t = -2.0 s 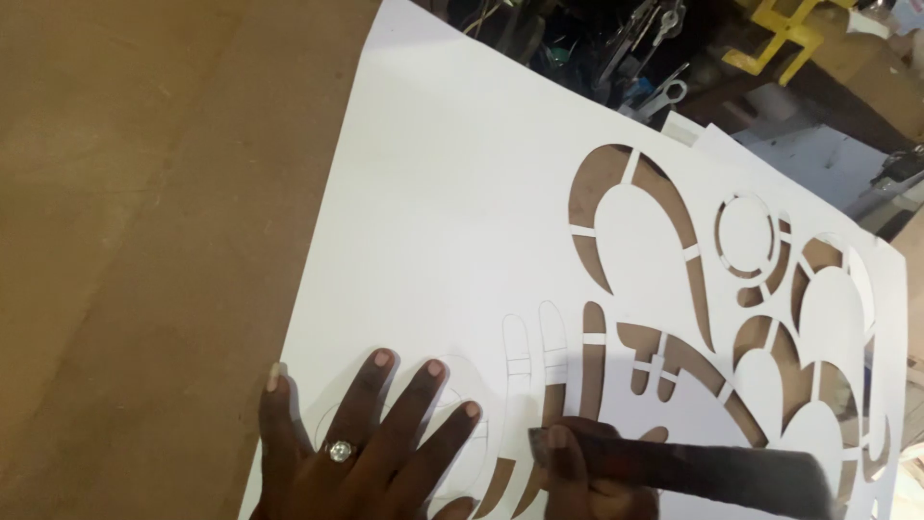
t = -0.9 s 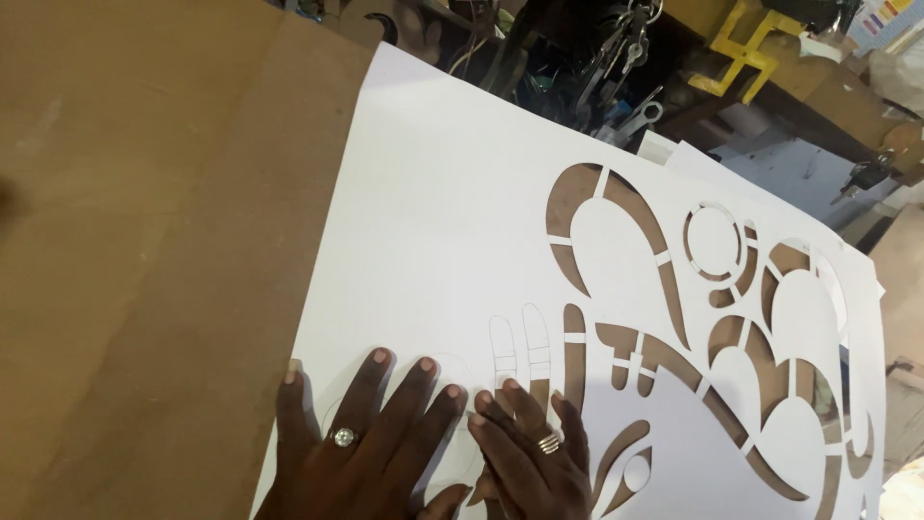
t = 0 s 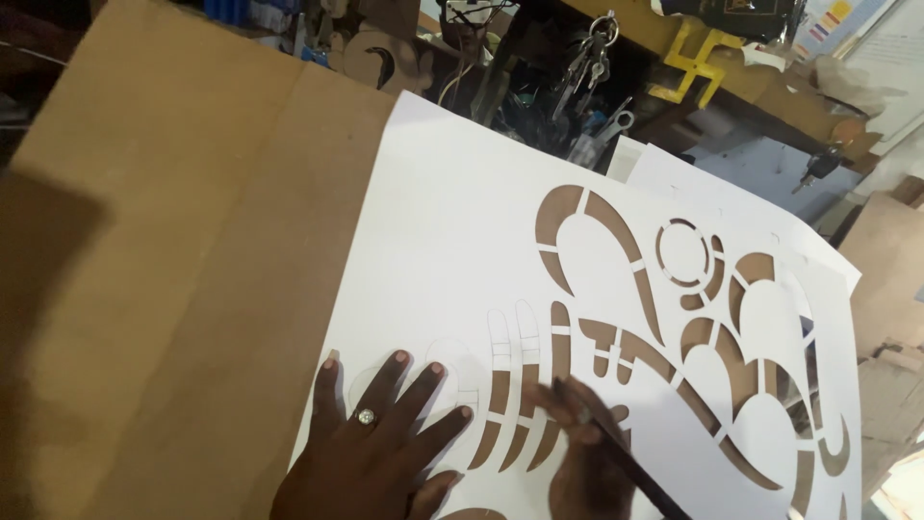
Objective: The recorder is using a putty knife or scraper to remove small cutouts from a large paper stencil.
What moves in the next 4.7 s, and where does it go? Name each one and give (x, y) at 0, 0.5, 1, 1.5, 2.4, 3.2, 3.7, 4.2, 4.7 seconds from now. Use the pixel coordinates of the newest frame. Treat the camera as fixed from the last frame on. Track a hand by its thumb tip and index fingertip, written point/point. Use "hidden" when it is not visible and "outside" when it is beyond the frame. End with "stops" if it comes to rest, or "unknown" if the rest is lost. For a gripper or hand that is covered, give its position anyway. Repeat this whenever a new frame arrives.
long flat metal cutting blade: (621, 459) outside outside outside (596, 425) (617, 398) (616, 392) (613, 381) (621, 381)
large white paper stencil: (599, 339) (594, 383) (593, 408) (598, 370) (576, 361) (559, 336) stops
left hand: (450, 478)/(457, 415) outside/(421, 464) outside outside (510, 267)/(510, 211) (510, 269)/(504, 207) stops
right hand: (595, 422)/(571, 388) (558, 451)/(558, 410) (558, 485)/(559, 444) (565, 436)/(563, 400) (564, 401)/(569, 394) (556, 370)/(570, 379) (553, 365)/(563, 380) (544, 376)/(547, 367) (544, 367)/(548, 381)

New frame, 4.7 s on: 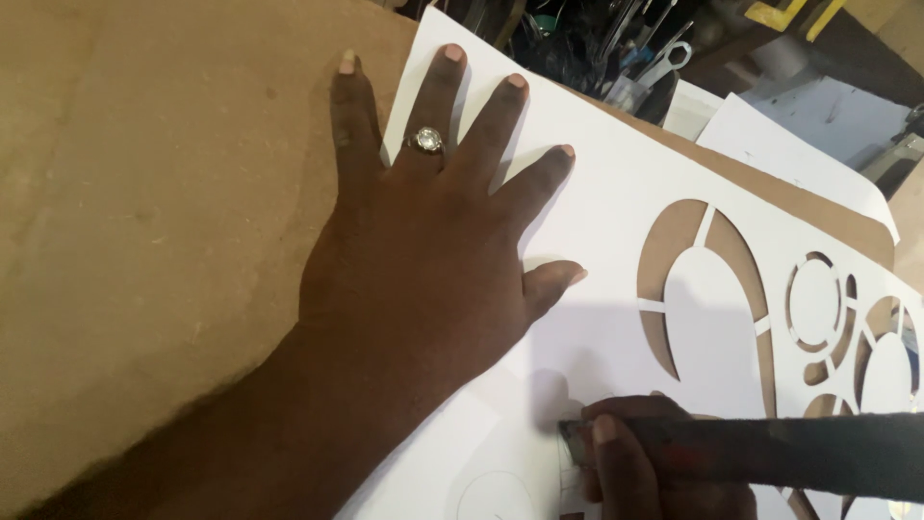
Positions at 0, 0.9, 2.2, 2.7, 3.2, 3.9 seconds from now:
long flat metal cutting blade: (751, 449) (748, 465) (765, 497) (701, 488) (696, 471) hidden
left hand: (573, 271)/(556, 145) (566, 268)/(547, 141) (562, 266)/(545, 142) (562, 268)/(541, 142) (565, 283)/(540, 153) (552, 285)/(533, 145)
right hand: (612, 416)/(614, 432) (609, 440)/(620, 435) (602, 467)/(605, 470) (646, 471)/(643, 460) (609, 473)/(601, 441) (592, 455)/(585, 437)

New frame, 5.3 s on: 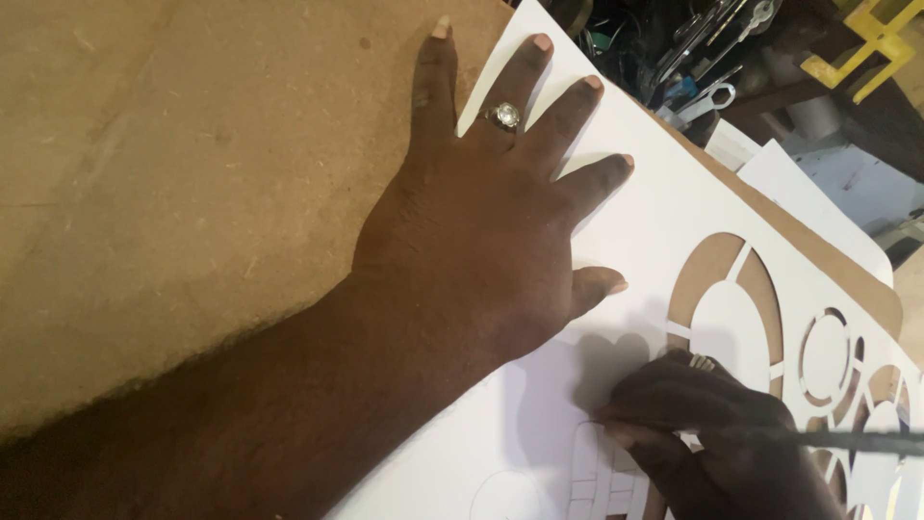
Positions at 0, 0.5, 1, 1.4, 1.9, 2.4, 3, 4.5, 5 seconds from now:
long flat metal cutting blade: (765, 436) (779, 420) (786, 413) (785, 414) (788, 425) (794, 444) (800, 455) hidden hidden
left hand: (615, 274)/(620, 143) (611, 272)/(617, 138) (613, 266)/(615, 133) (614, 263)/(610, 134) (609, 263)/(613, 131) (610, 259)/(606, 136) (608, 261)/(600, 134) (594, 257)/(586, 143) (581, 421)/(601, 369)
right hand: (621, 431)/(616, 419) (620, 431)/(616, 416) (626, 425)/(626, 421) (628, 419)/(628, 420) (631, 428)/(631, 431) (630, 445)/(638, 440) (637, 447)/(643, 449) unknown

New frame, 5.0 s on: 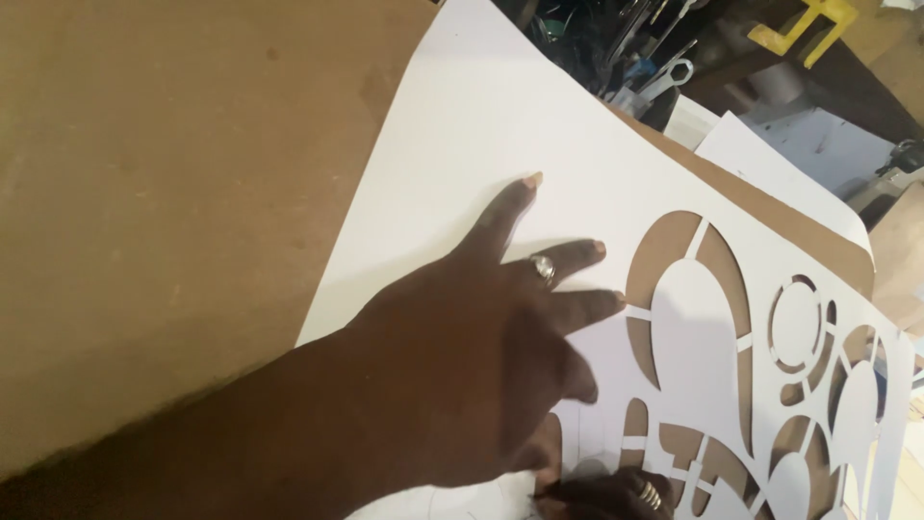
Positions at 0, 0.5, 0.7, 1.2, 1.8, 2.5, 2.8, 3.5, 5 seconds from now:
long flat metal cutting blade: hidden (716, 501) (779, 487) (777, 465) (783, 442) (788, 455) (785, 463) (781, 495) (733, 512)
left hand: (553, 463)/(575, 402) (563, 447)/(618, 342) (574, 403)/(608, 315) (568, 435)/(607, 322) (573, 440)/(605, 319) (565, 436)/(603, 313) (564, 433)/(604, 312) (559, 428)/(606, 306) (572, 441)/(608, 316)

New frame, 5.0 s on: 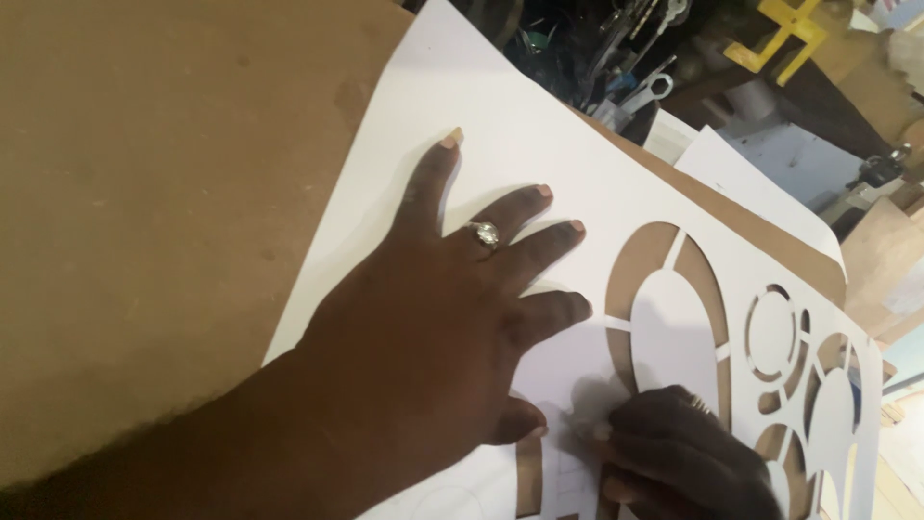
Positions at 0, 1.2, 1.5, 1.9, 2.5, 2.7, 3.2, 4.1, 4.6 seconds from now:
long flat metal cutting blade: (693, 494) hidden hidden hidden (745, 443) (744, 429) (743, 427) (757, 409) (760, 397)
right hand: (609, 469)/(612, 439) (604, 341)/(595, 322) (610, 359)/(602, 348) (607, 422)/(593, 395) (608, 431)/(601, 399) (599, 418)/(602, 403) (600, 422)/(600, 405) (609, 413)/(610, 408) (614, 419)/(609, 415)

